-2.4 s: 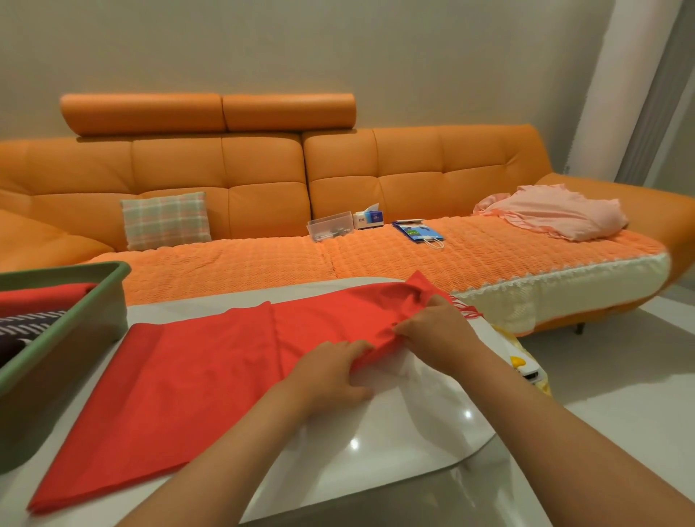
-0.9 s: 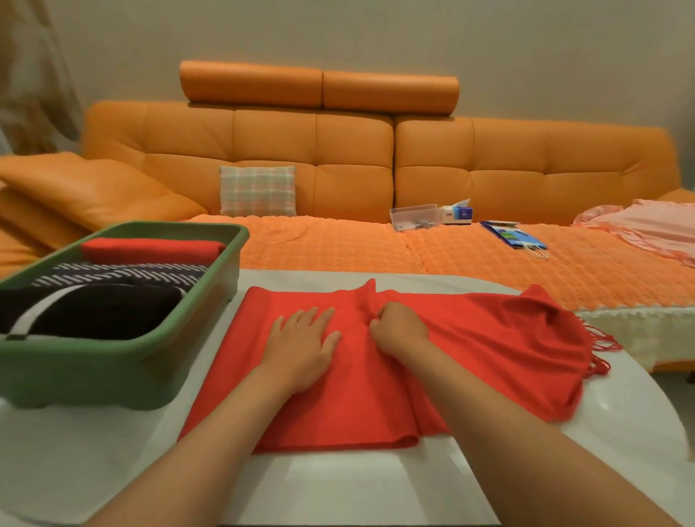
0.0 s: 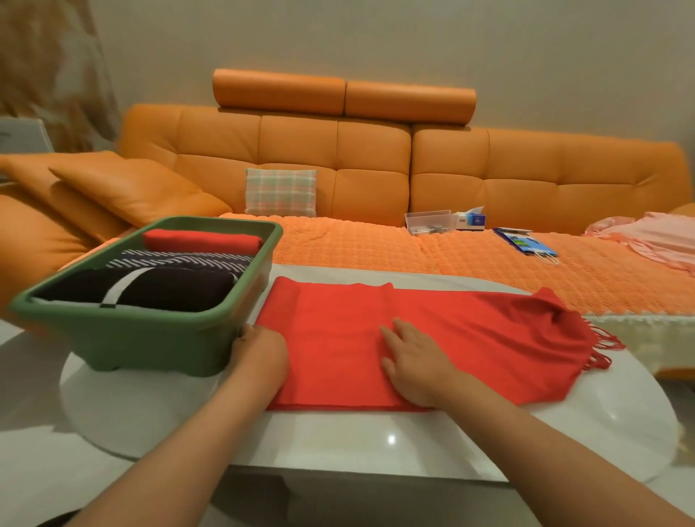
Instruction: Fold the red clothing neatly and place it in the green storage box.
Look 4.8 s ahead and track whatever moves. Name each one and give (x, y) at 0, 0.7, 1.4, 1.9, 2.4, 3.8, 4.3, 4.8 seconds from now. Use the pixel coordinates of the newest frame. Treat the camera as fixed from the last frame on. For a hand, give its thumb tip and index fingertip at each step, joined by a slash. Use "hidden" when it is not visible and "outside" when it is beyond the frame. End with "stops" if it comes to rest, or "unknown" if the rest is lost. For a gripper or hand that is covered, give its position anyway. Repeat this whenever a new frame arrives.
red fringed scarf: (418, 335) (414, 341) (443, 351) (400, 344) (385, 332) (403, 341) (390, 347) (403, 345)
left hand: (265, 348)/(262, 342) (297, 271)/(306, 262) (430, 360)/(423, 328) (374, 332)/(364, 324) (448, 349)/(445, 351) (497, 389)/(500, 407) (512, 338)/(516, 320) (498, 330)/(503, 336)
right hand: (382, 356)/(382, 323) (334, 358)/(345, 333) (464, 355)/(467, 326) (501, 350)/(490, 357) (501, 346)/(490, 339) (557, 392)/(573, 394) (553, 352)/(549, 352) (552, 332)/(546, 332)

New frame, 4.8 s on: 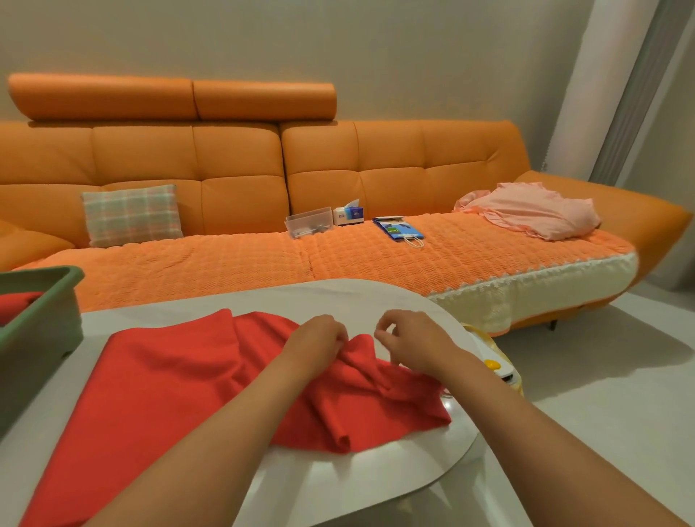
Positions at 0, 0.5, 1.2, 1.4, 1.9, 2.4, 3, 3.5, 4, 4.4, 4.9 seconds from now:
red fringed scarf: (228, 386) (226, 359) (242, 376) (253, 376) (257, 385) (269, 386) (309, 353) (283, 400) (295, 379) (294, 367) (236, 385)
left hand: (337, 339)/(345, 342) (347, 278)/(353, 282) (357, 338)/(356, 312) (383, 352)/(377, 329) (407, 405)/(396, 355) (243, 392)/(251, 379) (251, 322)/(233, 323) (222, 261)/(228, 279) (212, 374)/(214, 349) (140, 408)/(148, 373) (152, 397)/(152, 367)
right hand: (374, 333)/(373, 334) (379, 328)/(378, 336) (386, 340)/(397, 306) (432, 342)/(452, 322) (419, 373)/(429, 343) (280, 380)/(293, 401) (231, 388)/(257, 396) (236, 344)/(228, 348) (296, 377)/(312, 346) (230, 417)/(240, 369) (215, 405)/(229, 362)

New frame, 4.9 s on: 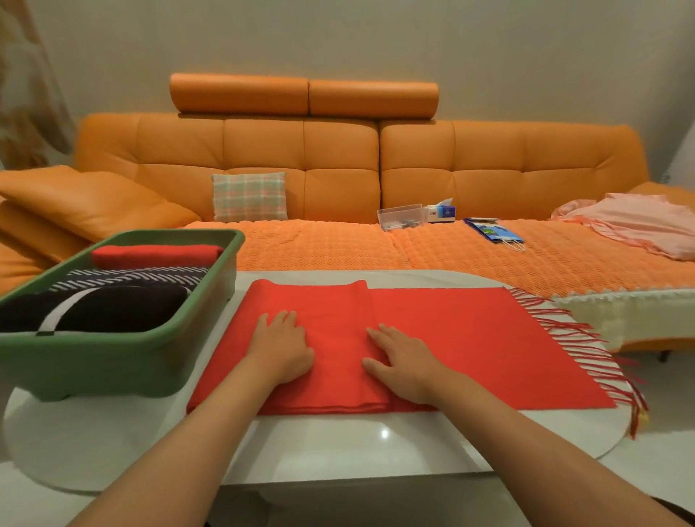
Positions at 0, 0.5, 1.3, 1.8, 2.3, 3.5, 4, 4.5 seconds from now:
red fringed scarf: (375, 346) (384, 353) (377, 347) (355, 333) (349, 358) (343, 361) (342, 358) (349, 363)
left hand: (308, 343)/(301, 320) (366, 336)/(352, 331) (533, 336)/(546, 336) (466, 294)/(468, 298) (404, 303)/(415, 306) (397, 288)/(391, 275) (368, 289)/(376, 290) (385, 306)/(387, 300)
right hand: (364, 358)/(368, 325) (412, 347)/(407, 322) (546, 346)/(561, 345) (504, 322)/(500, 318) (451, 320)/(435, 317) (445, 299)/(425, 288) (423, 314)/(422, 297) (407, 313)/(393, 311)

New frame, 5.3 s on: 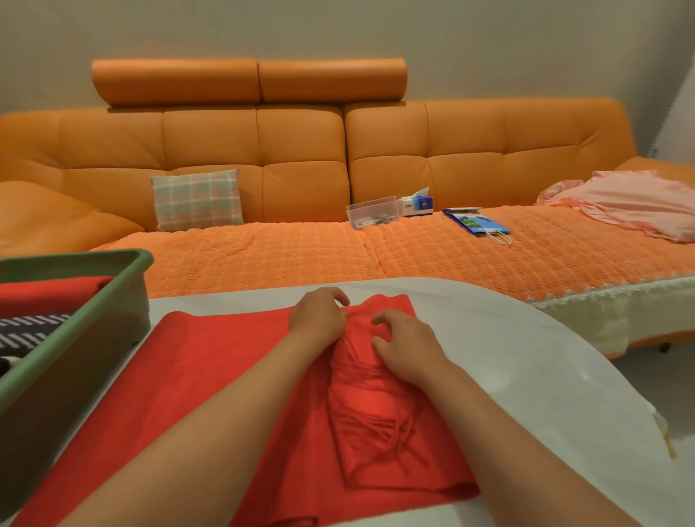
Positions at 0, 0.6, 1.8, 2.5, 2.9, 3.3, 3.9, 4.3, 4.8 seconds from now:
red fringed scarf: (293, 413) (282, 420) (263, 453) (282, 420) (284, 410) (287, 411) (265, 412) (336, 421) (333, 420)
left hand: (341, 309)/(348, 303) (326, 350)/(351, 352) (333, 464)/(327, 490) (315, 301)/(324, 294) (330, 298)/(339, 298) (331, 306)/(339, 294) (274, 351)/(275, 334) (327, 401)/(326, 361) (310, 388)/(293, 360)
right hand: (373, 337)/(371, 318) (364, 347)/(359, 322) (374, 410)/(368, 380) (351, 300)/(344, 284) (359, 292)/(353, 282) (343, 322)/(339, 310) (265, 392)/(283, 354) (368, 406)/(350, 364) (348, 405)/(360, 360)

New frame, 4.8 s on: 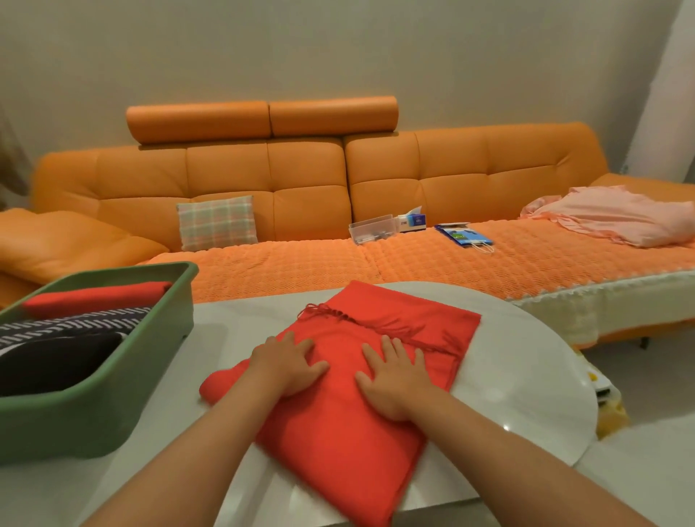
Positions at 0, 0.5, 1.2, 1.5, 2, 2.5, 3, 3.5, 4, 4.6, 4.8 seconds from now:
red fringed scarf: (345, 386) (350, 383) (353, 368) (351, 367) (348, 396) (342, 415) (351, 406) (327, 411) (324, 409) (334, 377) (334, 380)
left hand: (327, 361)/(312, 344) (318, 316)/(317, 320) (319, 292)/(322, 288) (307, 298)/(314, 291) (281, 353)/(293, 355) (245, 458)/(267, 461) (313, 454)/(347, 412) (295, 357)/(307, 347) (307, 346)/(296, 322) (312, 398)/(302, 354) (295, 386)/(293, 367)
right hand: (357, 372)/(365, 341) (381, 313)/(367, 313) (398, 293)/(389, 274) (399, 296)/(394, 292) (408, 354)/(393, 348) (416, 462)/(413, 457) (371, 411)/(351, 367) (347, 373)/(342, 371) (338, 388)/(327, 346) (341, 372)/(348, 334) (345, 399)/(341, 360)

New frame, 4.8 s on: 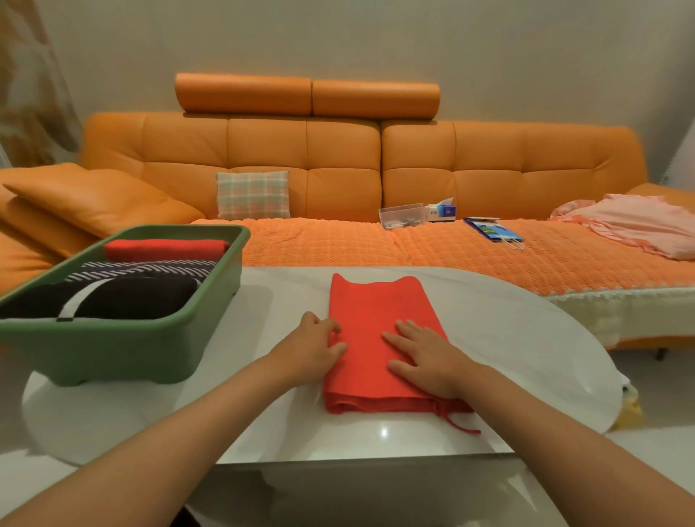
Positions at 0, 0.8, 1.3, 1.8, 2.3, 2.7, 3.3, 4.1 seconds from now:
red fringed scarf: (378, 343) (387, 345) (393, 338) (396, 339) (393, 331) (386, 333) (391, 337) (391, 328)
left hand: (346, 343)/(340, 328) (361, 345)/(350, 330) (372, 398)/(385, 356) (346, 327)/(351, 324) (374, 332)/(383, 332) (382, 375)/(378, 327) (357, 328)/(338, 326) (383, 366)/(374, 315)
right hand: (387, 360)/(383, 327) (410, 374)/(391, 337) (438, 400)/(417, 363) (443, 326)/(441, 321) (426, 312)/(438, 309) (409, 364)/(403, 329) (422, 325)/(438, 313) (420, 359)/(409, 315)

